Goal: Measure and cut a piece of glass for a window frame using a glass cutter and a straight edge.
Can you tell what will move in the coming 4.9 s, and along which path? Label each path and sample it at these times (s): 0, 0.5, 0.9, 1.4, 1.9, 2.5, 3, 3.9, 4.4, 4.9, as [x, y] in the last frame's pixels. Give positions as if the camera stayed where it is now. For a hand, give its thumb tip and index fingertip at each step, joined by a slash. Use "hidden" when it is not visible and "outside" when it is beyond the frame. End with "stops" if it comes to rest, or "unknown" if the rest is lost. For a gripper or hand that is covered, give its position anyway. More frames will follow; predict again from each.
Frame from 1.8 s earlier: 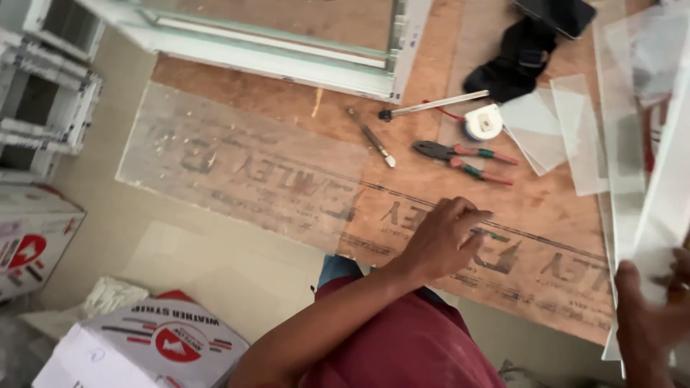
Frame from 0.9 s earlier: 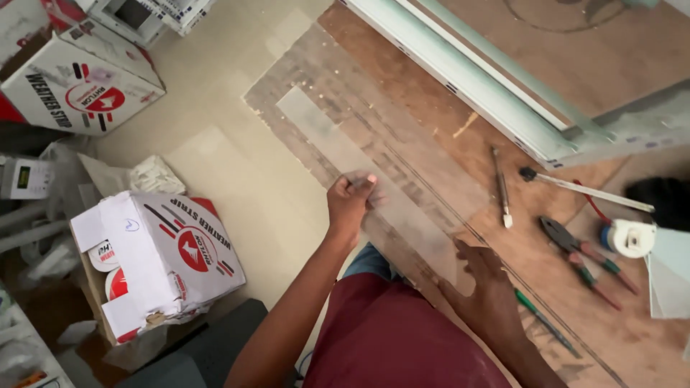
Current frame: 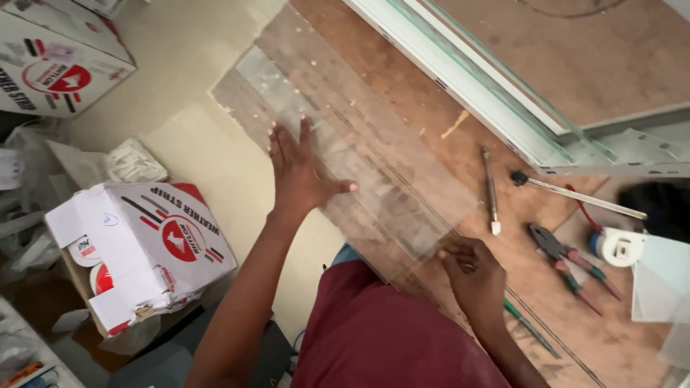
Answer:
right hand: [442, 253]/[451, 242] [439, 249]/[447, 237] [438, 247]/[445, 237] [415, 254]/[435, 228] [414, 258]/[433, 228] [417, 257]/[434, 229] [416, 257]/[436, 231] [416, 255]/[434, 231] [416, 255]/[435, 230] [452, 242]/[471, 221]

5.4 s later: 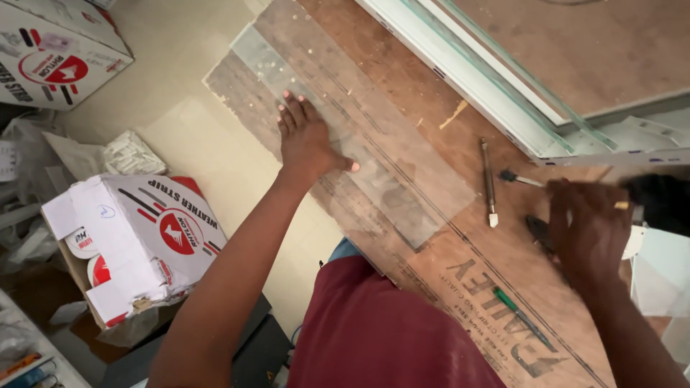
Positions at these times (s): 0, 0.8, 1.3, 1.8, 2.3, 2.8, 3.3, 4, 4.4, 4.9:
narrow frosted glass straight edge: [336, 138] [335, 136] [331, 133] [326, 138] [320, 140] [325, 130] [328, 134] [322, 138] [318, 131] [320, 129]
metal rod with black swab tip: [563, 190] [477, 245] [482, 245] [375, 146] [276, 47] [457, 210] [526, 271] stops
pen-style glass cutter: [488, 181] [488, 181] [488, 181] [488, 181] [488, 181] [488, 181] [488, 181] [375, 110] [414, 155] [439, 230]
right hand: [558, 192]/[553, 194] [480, 253]/[465, 233] [485, 255]/[468, 239] [370, 153]/[356, 138] [274, 50]/[254, 41] [465, 224]/[454, 210] [498, 213]/[510, 194] [354, 107]/[357, 101] [393, 165]/[400, 154] [408, 244]/[428, 223]

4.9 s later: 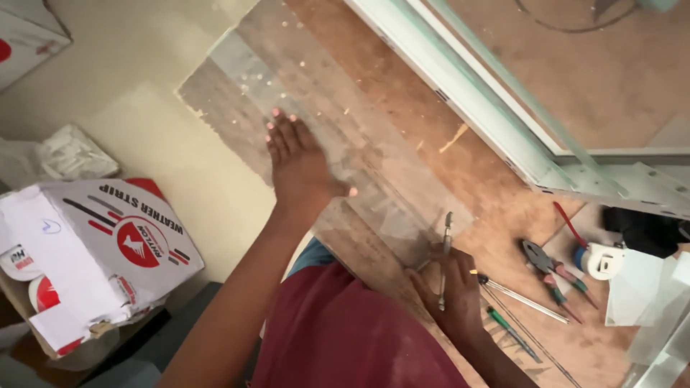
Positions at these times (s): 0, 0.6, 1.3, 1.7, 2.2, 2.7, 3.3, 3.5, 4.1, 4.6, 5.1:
pen-style glass cutter: [445, 261] [442, 259] [440, 254] [440, 257] [440, 207] [276, 56] [260, 42] [263, 42] [287, 74] [375, 170] [471, 284]
left hand: [356, 191]/[289, 118] [352, 191]/[285, 115] [349, 192]/[282, 116] [350, 192]/[281, 116] [346, 191]/[279, 115] [305, 145]/[280, 122] [316, 160]/[287, 122] [317, 155]/[287, 124] [307, 148]/[284, 122] [338, 171]/[283, 108] [336, 173]/[282, 104]
right hand: [412, 273]/[434, 253] [410, 270]/[429, 251] [406, 268]/[425, 250] [406, 269]/[423, 253] [449, 203]/[417, 186] [241, 58]/[241, 55] [222, 50]/[220, 45] [226, 50]/[226, 47] [247, 83]/[250, 77] [347, 177]/[341, 162] [451, 285]/[443, 264]

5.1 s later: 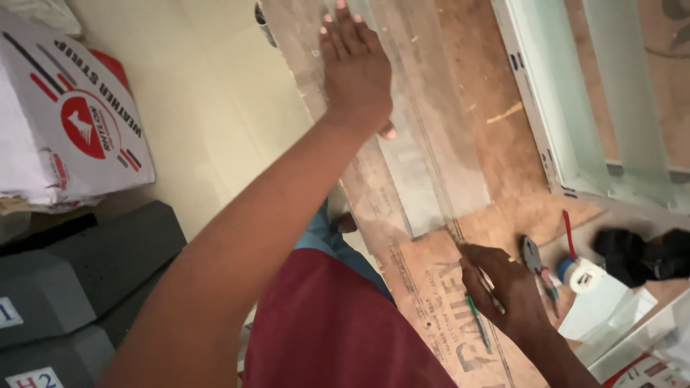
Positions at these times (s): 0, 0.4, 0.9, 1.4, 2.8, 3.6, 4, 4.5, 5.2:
narrow frosted glass straight edge: [384, 97] [389, 95] [387, 88] [382, 87] [339, 83] [337, 83] [333, 79] [310, 75] [307, 79]
wide frosted glass sheet: [390, 95] [390, 95] [393, 84] [393, 86] [370, 94] [374, 94] [367, 90] [368, 87] [364, 91]
pen-style glass cutter: [481, 276] [513, 256] [474, 193] [500, 187] [413, 257] [429, 258] [448, 252] stops
left hand: [377, 122]/[353, 18] [388, 123]/[353, 10] [400, 211]/[353, 187] [385, 196]/[349, 182] [342, 181]/[343, 186] [343, 182]/[344, 186] [341, 188]/[341, 187] [326, 184]/[334, 178] [343, 189]/[351, 190]
right hand: [468, 269]/[467, 247] [496, 260]/[504, 243] [451, 199]/[458, 198] [476, 193]/[482, 189] [416, 281]/[404, 264] [429, 272]/[430, 255] [449, 191]/[438, 195] [449, 191]/[441, 195] [452, 191]/[441, 190]

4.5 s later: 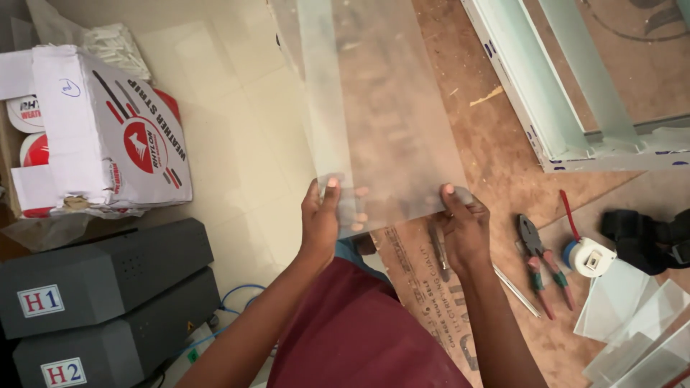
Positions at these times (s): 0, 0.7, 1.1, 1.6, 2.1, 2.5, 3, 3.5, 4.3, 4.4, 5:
narrow frosted glass straight edge: [325, 92] [322, 96] [320, 96] [326, 88] [342, 65] outside stops
wide frosted glass sheet: [373, 99] [370, 103] [343, 106] [350, 100] [364, 74] [352, 67] stops
frosted glass louver slat: hidden hidden [432, 94] [453, 107] [446, 108] [534, 87] outside outside outside outside outside
left hand: [334, 179]/[343, 178] [349, 186]/[358, 190] [347, 186]/[353, 190] [358, 188]/[355, 188] [346, 118]/[354, 109] outside outside outside outside outside outside
right hand: [448, 188]/[441, 193] [451, 190]/[441, 190] [471, 176]/[457, 179] [489, 211]/[476, 207] [523, 262]/[533, 242] [600, 282]/[598, 256] unknown

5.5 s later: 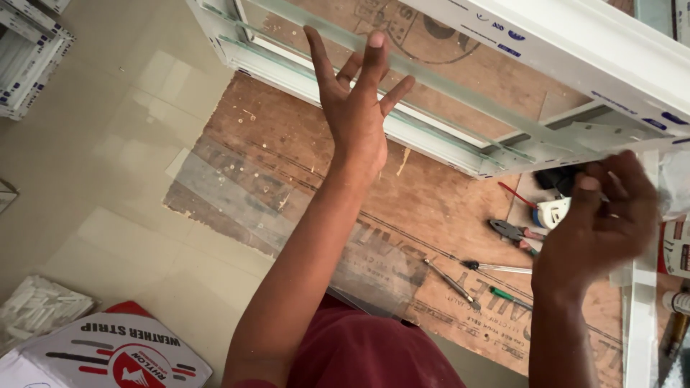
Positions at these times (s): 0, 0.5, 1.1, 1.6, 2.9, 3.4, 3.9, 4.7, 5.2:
narrow frosted glass straight edge: [261, 228] [261, 228] [261, 228] [261, 228] [279, 265] [289, 241] [309, 226] [309, 245] [305, 240]
wide frosted glass sheet: [282, 226] [282, 226] [282, 226] [282, 226] [280, 237] [290, 208] [320, 199] [313, 201] [314, 198]
frosted glass louver slat: [420, 73] [397, 66] [387, 64] [403, 78] [432, 93] stops
left hand: [383, 38]/[308, 32] [383, 40]/[313, 39] [403, 41]/[332, 48] [390, 69]/[324, 54] [339, 251]/[267, 270] [350, 238]/[278, 241] [329, 224]/[269, 215] [326, 240]/[254, 207] [326, 237]/[254, 203]
right hand: [590, 178]/[616, 155] [530, 136]/[528, 113] [533, 124]/[522, 119] [593, 158]/[576, 153] [357, 288]/[348, 247] [368, 262]/[362, 226] [385, 292]/[394, 251] [396, 306]/[398, 271] [393, 303]/[396, 266]

